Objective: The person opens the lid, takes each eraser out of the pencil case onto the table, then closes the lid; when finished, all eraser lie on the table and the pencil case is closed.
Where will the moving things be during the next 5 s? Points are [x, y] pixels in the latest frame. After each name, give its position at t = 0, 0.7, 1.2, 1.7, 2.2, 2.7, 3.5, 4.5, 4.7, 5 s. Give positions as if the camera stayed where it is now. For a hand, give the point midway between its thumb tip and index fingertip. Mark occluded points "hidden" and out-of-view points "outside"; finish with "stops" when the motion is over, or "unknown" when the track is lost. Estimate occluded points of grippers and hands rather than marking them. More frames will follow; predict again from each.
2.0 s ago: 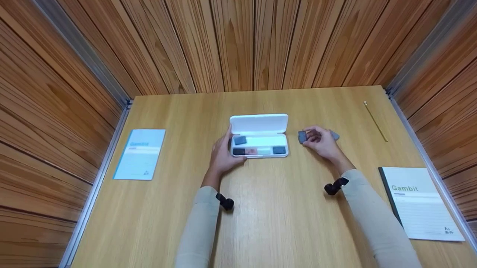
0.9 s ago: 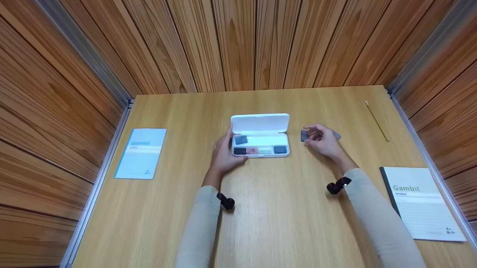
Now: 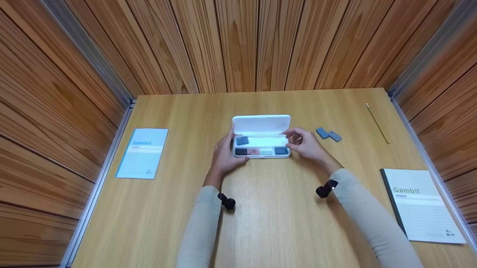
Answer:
right hand: [288, 140] [266, 140] [253, 142] [250, 143] [247, 143] [246, 143] stops

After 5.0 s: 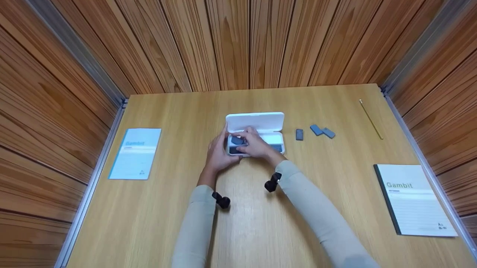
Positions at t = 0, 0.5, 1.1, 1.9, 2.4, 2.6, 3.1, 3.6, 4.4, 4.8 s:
blue-gray eraser: [238, 141] [239, 139] [241, 135] [256, 136] [274, 135] [283, 135] [301, 134] [311, 138] stops
right hand: [238, 142] [244, 140] [245, 137] [260, 137] [279, 136] [287, 135] [306, 134] [317, 139] stops

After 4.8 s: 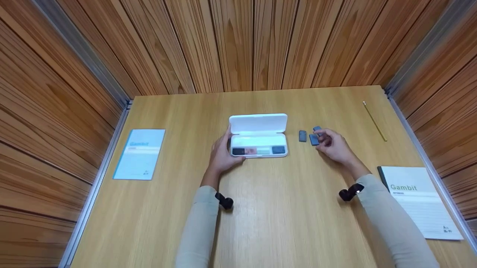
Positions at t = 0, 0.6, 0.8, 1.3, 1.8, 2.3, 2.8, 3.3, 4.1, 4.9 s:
right hand: [318, 141] [307, 146] [301, 146] [287, 150] [280, 152] [283, 150] [283, 152] [282, 152] stops

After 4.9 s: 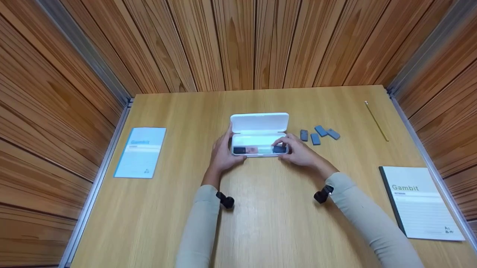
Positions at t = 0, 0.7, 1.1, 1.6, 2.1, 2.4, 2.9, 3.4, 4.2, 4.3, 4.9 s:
dark gray eraser: [279, 149] [283, 146] [289, 140] [309, 138] [329, 142] [331, 144] stops
right hand: [279, 151] [283, 147] [290, 141] [309, 139] [329, 142] [330, 143] [330, 144] [321, 145] [288, 151] [284, 150] [269, 150]

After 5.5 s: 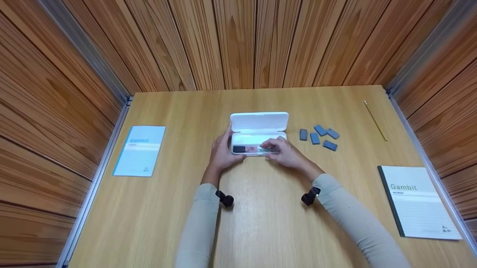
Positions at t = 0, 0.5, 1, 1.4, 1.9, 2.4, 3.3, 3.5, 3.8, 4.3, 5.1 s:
pale green eraser: [264, 150] [265, 150] [264, 151] [264, 150] [266, 149] [267, 147] [282, 137] [289, 136] [302, 134] [328, 138] [339, 144]
right hand: [266, 153] [266, 153] [261, 154] [263, 155] [266, 150] [267, 149] [282, 138] [290, 137] [304, 135] [329, 139] [340, 144]

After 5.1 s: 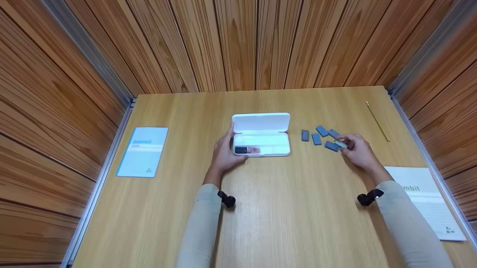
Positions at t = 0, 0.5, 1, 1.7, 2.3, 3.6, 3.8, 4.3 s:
right hand: [342, 145] [341, 145] [339, 141] [313, 140] [282, 143] [256, 151] stops

